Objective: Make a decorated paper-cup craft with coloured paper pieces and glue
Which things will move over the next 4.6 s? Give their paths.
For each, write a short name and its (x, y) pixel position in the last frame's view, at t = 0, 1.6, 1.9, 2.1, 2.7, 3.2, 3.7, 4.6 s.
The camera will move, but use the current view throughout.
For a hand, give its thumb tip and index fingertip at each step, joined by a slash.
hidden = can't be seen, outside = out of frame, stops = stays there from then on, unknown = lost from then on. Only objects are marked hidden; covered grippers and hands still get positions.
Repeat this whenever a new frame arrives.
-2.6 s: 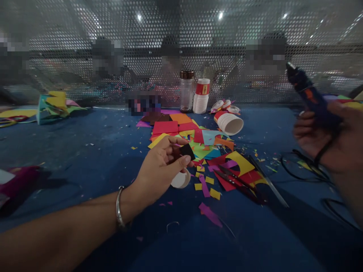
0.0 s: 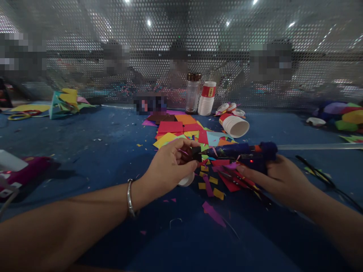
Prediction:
blue hot glue gun: (245, 153) (267, 138) (263, 146) stops
black paper piece with purple trim: (196, 153) (195, 154) (196, 155) (196, 154) (197, 153) (195, 155) (200, 163) (199, 170)
purple paper strip: (208, 185) (208, 185) (208, 185) (208, 185) (207, 182) (210, 186) (214, 172) (212, 170)
left hand: (200, 166)/(200, 148) (203, 164)/(197, 146) (204, 165)/(197, 147) (203, 164)/(198, 146) (203, 164)/(199, 146) (201, 164)/(197, 147) (203, 173)/(204, 155) (213, 181)/(210, 167)
right hand: (236, 166)/(229, 168) (256, 138)/(261, 151) (259, 137)/(274, 152) (250, 147)/(254, 153) (213, 187)/(208, 179) (217, 185)/(213, 184) (219, 166)/(228, 168) (216, 165)/(226, 167)

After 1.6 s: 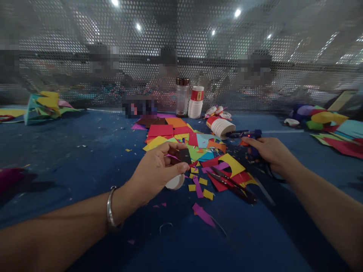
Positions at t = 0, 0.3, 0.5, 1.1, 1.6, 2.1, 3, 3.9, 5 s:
blue hot glue gun: (250, 138) (247, 145) stops
black paper piece with purple trim: (184, 156) (185, 157) (184, 156) (185, 155) (184, 157) (188, 165) (188, 172) (189, 170) (195, 170)
purple paper strip: (198, 187) (198, 187) (198, 187) (197, 183) (200, 187) (201, 173) (200, 171) (201, 169) (207, 168)
left hand: (191, 165)/(186, 148) (192, 167)/(186, 149) (191, 166)/(187, 148) (191, 166)/(188, 148) (189, 166)/(186, 149) (192, 175)/(192, 157) (201, 182)/(198, 168) (201, 176)/(196, 169) (202, 186)/(197, 166)
right hand: (241, 138)/(246, 151) (243, 137)/(257, 151) (235, 147)/(239, 152) (203, 188)/(198, 180) (206, 186)/(203, 185) (205, 166)/(215, 168) (203, 165)/(213, 167) (200, 172)/(205, 168) (199, 170)/(203, 176)

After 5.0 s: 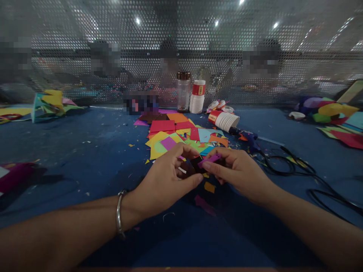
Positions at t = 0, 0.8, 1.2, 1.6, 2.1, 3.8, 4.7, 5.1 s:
blue hot glue gun: (248, 138) (248, 138) (248, 138) (248, 138) (248, 138) (264, 133) (232, 134) (230, 136)
black paper piece with purple trim: (196, 163) (196, 167) (195, 166) (196, 165) (196, 160) (189, 155) (187, 148) (189, 150)
purple paper strip: (208, 161) (208, 162) (209, 162) (212, 162) (208, 155) (179, 151) (176, 144) (177, 145)
left hand: (204, 178)/(199, 159) (198, 180)/(197, 160) (198, 175)/(198, 161) (196, 174)/(200, 161) (197, 169)/(198, 155) (193, 165)/(186, 148) (194, 158)/(185, 140) (196, 160)/(187, 142)
right hand: (200, 163)/(204, 169) (201, 166)/(204, 171) (201, 166)/(203, 171) (203, 166)/(201, 170) (203, 164)/(206, 167) (261, 127)/(268, 134) (237, 148)/(246, 137) (235, 150)/(242, 139)

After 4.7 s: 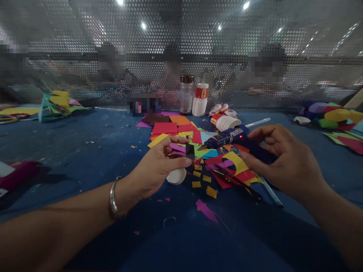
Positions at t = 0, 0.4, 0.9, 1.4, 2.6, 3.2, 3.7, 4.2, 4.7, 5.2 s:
blue hot glue gun: (236, 139) (233, 141) (233, 140) (233, 140) (257, 139) (254, 142) stops
black paper piece with purple trim: (190, 152) (191, 153) (192, 154) (192, 155) (197, 160) (208, 179) (211, 184) (209, 182) (197, 160) (194, 157)
purple paper strip: (178, 147) (180, 148) (180, 149) (180, 149) (185, 154) (198, 167) (204, 173) (201, 170) (184, 154) (182, 152)
left hand: (197, 162)/(187, 143) (198, 164)/(190, 145) (198, 164)/(190, 146) (199, 163)/(190, 147) (203, 171)/(194, 151) (214, 194)/(209, 177) (216, 198)/(212, 186) (215, 196)/(211, 179) (202, 171)/(195, 151) (198, 165)/(193, 150)
right hand: (240, 153)/(250, 141) (238, 155)/(246, 144) (240, 155)/(247, 145) (239, 155)/(246, 145) (250, 136)/(263, 141) (213, 167)/(210, 169) (212, 176)/(209, 180) (214, 171)/(210, 172) (204, 209)/(207, 202) (212, 226)/(207, 211)

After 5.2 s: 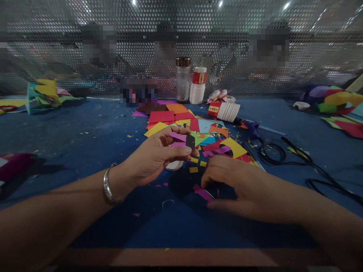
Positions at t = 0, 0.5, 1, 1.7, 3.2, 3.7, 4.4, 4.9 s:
black paper piece with purple trim: (191, 142) (192, 143) (191, 143) (192, 143) (203, 160) (204, 164) (206, 164) (203, 160)
purple paper strip: (178, 137) (179, 138) (180, 137) (180, 138) (190, 156) (190, 160) (191, 160) (188, 156)
purple paper strip: (204, 193) (203, 193) (200, 192) hidden (208, 160) (208, 164) (208, 166) (205, 165)
left hand: (194, 150)/(189, 134) (197, 151)/(191, 135) (199, 152)/(190, 134) (199, 152)/(191, 134) (205, 173)/(205, 152) (206, 177)/(210, 158) (208, 176)/(209, 156) (204, 168)/(202, 151)
right hand: (208, 205)/(204, 192) (212, 199)/(205, 197) (201, 196)/(196, 186) (204, 187)/(203, 188) (202, 166)/(208, 151) (202, 168)/(209, 166) (204, 171)/(212, 170) (201, 169)/(209, 164)

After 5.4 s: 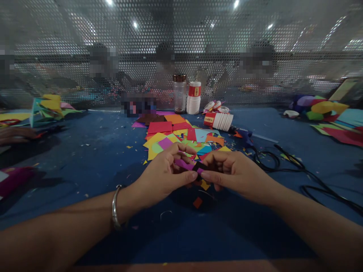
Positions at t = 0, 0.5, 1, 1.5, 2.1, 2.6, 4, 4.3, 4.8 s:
black paper piece with purple trim: (199, 168) (200, 170) (201, 168) (201, 166) (200, 169) (199, 166) (201, 156) (201, 156) (197, 161)
purple paper strip: (184, 165) (186, 167) (186, 168) (189, 169) (194, 170) (193, 169) (191, 152) (192, 152) (185, 159)
purple paper strip: (201, 172) (202, 173) (202, 172) (205, 172) (209, 174) (205, 166) (207, 161) (207, 161) hidden
white cut paper cup base: (173, 173) (173, 173) (173, 173) (173, 173) (173, 173) (173, 173) (173, 173) (171, 170) (186, 176)
left hand: (202, 175)/(195, 155) (202, 177)/(196, 156) (203, 176)/(196, 158) (192, 171)/(195, 168) (187, 170)/(195, 172) (189, 168)/(196, 171) (184, 164)/(183, 155) (171, 184)/(171, 164) (186, 191)/(192, 171)
right hand: (196, 176)/(206, 176) (195, 177)/(208, 178) (194, 177)/(207, 177) (203, 158)/(209, 172) (204, 163)/(206, 171) (202, 179)/(205, 173) (203, 165)/(210, 168) (203, 163)/(211, 167) (205, 167)/(202, 168)

